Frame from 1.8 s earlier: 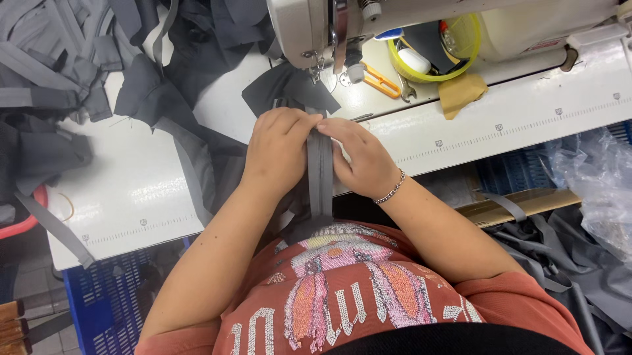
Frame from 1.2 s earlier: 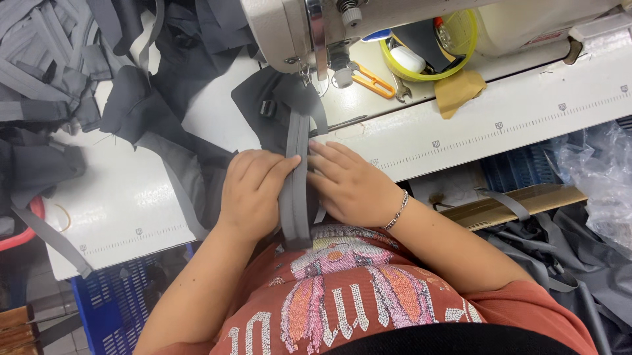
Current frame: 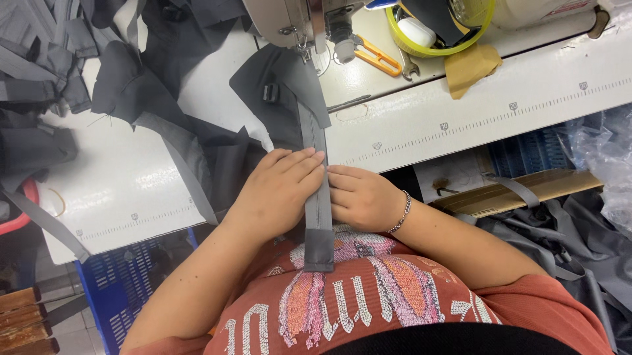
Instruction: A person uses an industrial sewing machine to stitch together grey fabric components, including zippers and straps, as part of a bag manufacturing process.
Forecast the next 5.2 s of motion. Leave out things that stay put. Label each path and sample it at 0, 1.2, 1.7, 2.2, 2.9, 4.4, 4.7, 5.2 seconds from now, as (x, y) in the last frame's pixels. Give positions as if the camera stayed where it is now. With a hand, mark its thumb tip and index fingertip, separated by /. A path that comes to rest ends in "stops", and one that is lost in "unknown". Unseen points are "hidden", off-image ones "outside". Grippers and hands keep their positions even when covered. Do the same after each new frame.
dark grey fabric bag panel with buckle and straps: (242, 168) (245, 160) (247, 156) (244, 155) (237, 156) (236, 143) (235, 139) (231, 138)
grey zipper strip with dark end tabs: (316, 177) (322, 170) (319, 163) (319, 163) (321, 164) (325, 146) (321, 132) (319, 123)
left hand: (305, 190)/(324, 173) (310, 119)/(321, 99) (298, 111)/(309, 98) (305, 118)/(311, 108) (310, 133)/(316, 119) (304, 128)/(318, 104) (302, 108)/(309, 94) (297, 96)/(302, 87)
right hand: (322, 212)/(320, 207) (323, 180)/(309, 170) (323, 181)/(308, 171) (325, 181)/(309, 171) (327, 181)/(309, 170) (325, 148)/(312, 146) (315, 142)/(309, 132) (313, 135)/(305, 118)

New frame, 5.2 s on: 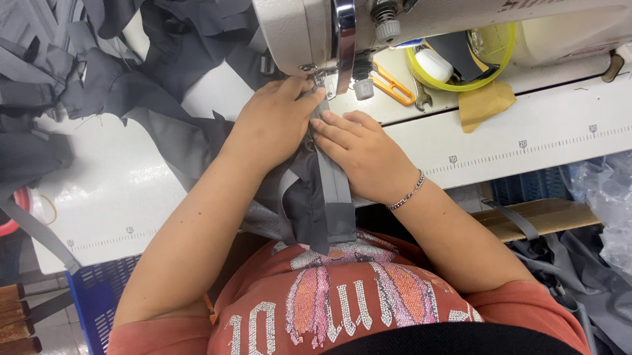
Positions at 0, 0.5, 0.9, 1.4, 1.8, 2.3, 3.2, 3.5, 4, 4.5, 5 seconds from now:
dark grey fabric bag panel with buckle and straps: (237, 158) (239, 155) (243, 152) (244, 151) (242, 153) (238, 160) (183, 179) outside outside stops
grey zipper strip with dark end tabs: (329, 148) (325, 146) (321, 142) (321, 138) (319, 139) (320, 139) (198, 170) outside hidden hidden hidden
dark grey fabric bag panel with buckle and straps: hidden hidden hidden hidden hidden hidden hidden hidden outside (224, 109) (242, 183)
left hand: (308, 119)/(313, 109) (313, 117)/(316, 108) (310, 109)/(314, 103) (305, 105)/(314, 95) (305, 106)/(313, 99) (304, 108)/(310, 99) (168, 220)/(156, 174) outside (125, 59)/outside (269, 207)/(286, 198) (229, 192)/(224, 155)
right hand: (322, 161)/(314, 142) (331, 158)/(311, 144) (330, 154)/(306, 138) (333, 150)/(304, 132) (331, 152)/(304, 135) (320, 159)/(301, 138) (195, 192)/(206, 203) (217, 172)/(210, 162) (231, 131)/(225, 130) (238, 116)/(239, 99) (260, 229)/(254, 194)

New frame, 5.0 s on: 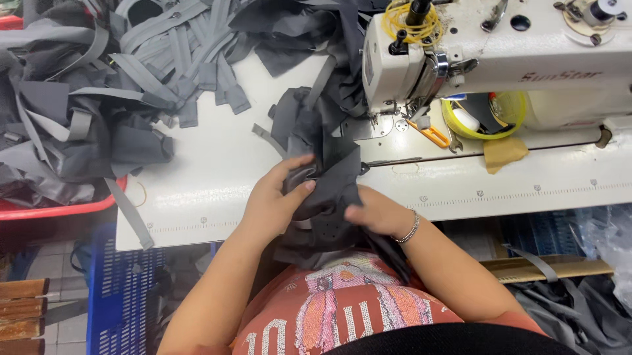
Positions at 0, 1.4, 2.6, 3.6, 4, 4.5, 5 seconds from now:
dark grey fabric bag panel with buckle and straps: (321, 182) (293, 180) (291, 158) (293, 194) (291, 198) (285, 202) (294, 196)
left hand: (314, 185)/(310, 161) (271, 155)/(236, 122) (330, 189)/(343, 187) (360, 183)/(363, 155) (377, 231)/(394, 219) (376, 208)/(369, 195) (364, 174)/(386, 150)
right hand: (332, 218)/(319, 198) (351, 195)/(364, 171) (363, 209)/(375, 159) (371, 218)/(356, 211) (373, 190)/(367, 183) (378, 170)/(384, 171) (392, 181)/(400, 161)

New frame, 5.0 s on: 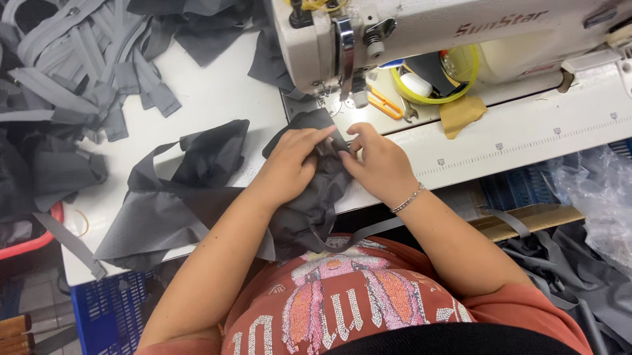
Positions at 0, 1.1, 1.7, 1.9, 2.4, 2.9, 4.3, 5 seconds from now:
dark grey fabric bag panel with buckle and straps: (242, 197) (240, 184) (249, 185) (250, 180) (237, 189) (216, 201) stops
yellow fabric scrap: (461, 114) (461, 114) (477, 110) (480, 115) (352, 204) (350, 204) hidden hidden
grey zipper strip with dark end tabs: hidden hidden hidden hidden hidden hidden (296, 195) (323, 200)
left hand: (314, 161)/(333, 131) (316, 129)/(317, 111) (325, 131)/(319, 116) (323, 132)/(315, 118) (316, 130)/(309, 119) (224, 100)/(226, 81) (268, 152)/(268, 138) (303, 178)/(318, 185)
right hand: (347, 163)/(352, 140) (323, 163)/(327, 122) (404, 139)/(416, 136) (431, 144)/(448, 131) (422, 104)/(422, 104) (363, 152)/(371, 140) (331, 234)/(317, 230) (331, 174)/(318, 179)

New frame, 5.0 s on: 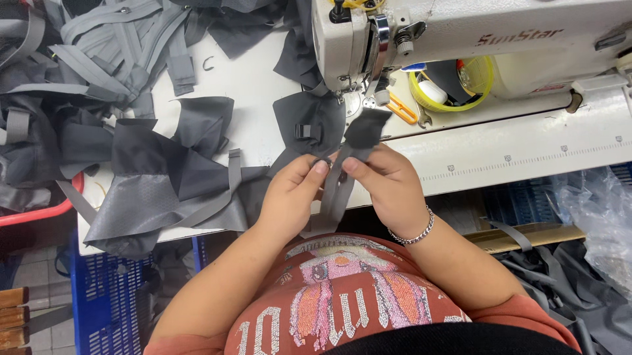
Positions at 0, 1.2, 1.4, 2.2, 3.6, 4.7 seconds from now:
grey zipper strip with dark end tabs: (338, 187) (342, 180) (339, 182) (355, 190) (353, 189) (337, 164)
left hand: (319, 167)/(332, 175) (328, 169)/(339, 143) (323, 159)/(326, 152) (340, 175)/(331, 171) (334, 169)/(333, 169) (335, 112)/(331, 115)
right hand: (349, 161)/(336, 164) (343, 185)/(331, 162) (343, 194)/(330, 170) (355, 182)/(344, 171) (356, 180)/(349, 177) (345, 175)/(340, 175)

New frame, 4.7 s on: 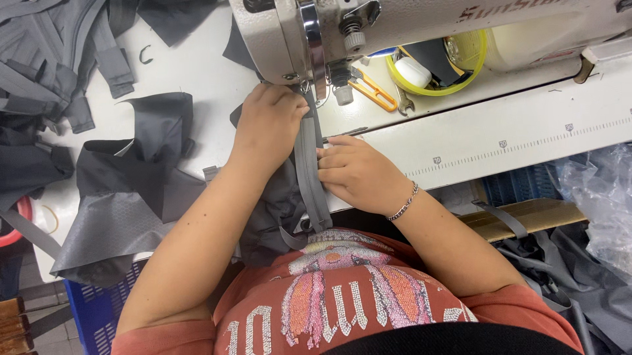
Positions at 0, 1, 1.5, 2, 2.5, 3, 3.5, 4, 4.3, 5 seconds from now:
left hand: (303, 107)/(299, 110) (301, 129)/(307, 118) (300, 123)/(305, 111) (296, 118)/(302, 106) (297, 118)/(305, 106) (298, 117)/(303, 105) (300, 116)/(306, 104) (297, 118)/(306, 109) (296, 117)/(306, 110) (307, 123)/(308, 115)
right hand: (319, 181)/(313, 182) (318, 187)/(315, 189) (317, 188)/(315, 190) (319, 183)/(310, 183) (318, 184)/(312, 184) (317, 185)/(312, 187) (319, 185)/(311, 186) (317, 185)/(315, 186) (318, 185)/(314, 186) (432, 74)/(445, 64)

